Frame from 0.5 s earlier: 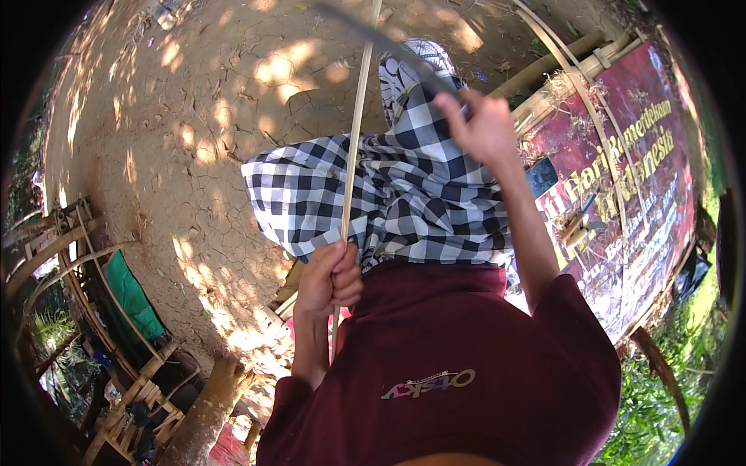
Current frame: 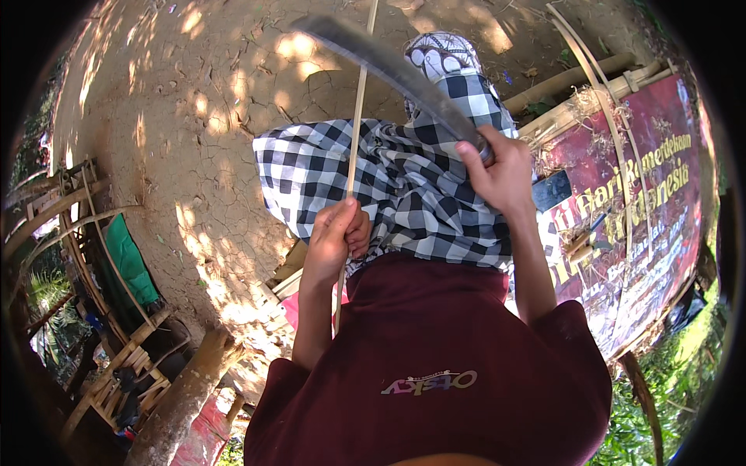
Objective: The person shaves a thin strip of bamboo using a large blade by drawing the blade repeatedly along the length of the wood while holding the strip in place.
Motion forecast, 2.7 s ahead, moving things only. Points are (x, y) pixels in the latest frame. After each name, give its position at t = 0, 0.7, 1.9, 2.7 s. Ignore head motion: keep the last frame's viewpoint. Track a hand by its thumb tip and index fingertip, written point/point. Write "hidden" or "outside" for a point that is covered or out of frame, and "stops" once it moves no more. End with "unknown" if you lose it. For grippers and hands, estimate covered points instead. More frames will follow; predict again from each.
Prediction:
large dark machete: (402, 79) (482, 31) (308, 216) (459, 62)
thin bamboo strip: (353, 157) (359, 164) (366, 169) (370, 182)
left hand: (348, 194)/(348, 231) (349, 252)/(349, 278) (366, 226)/(383, 234) (370, 212)/(377, 233)
right hand: (452, 144)/(474, 146) (499, 83)/(516, 102) (374, 248)/(407, 220) (490, 129)/(504, 141)

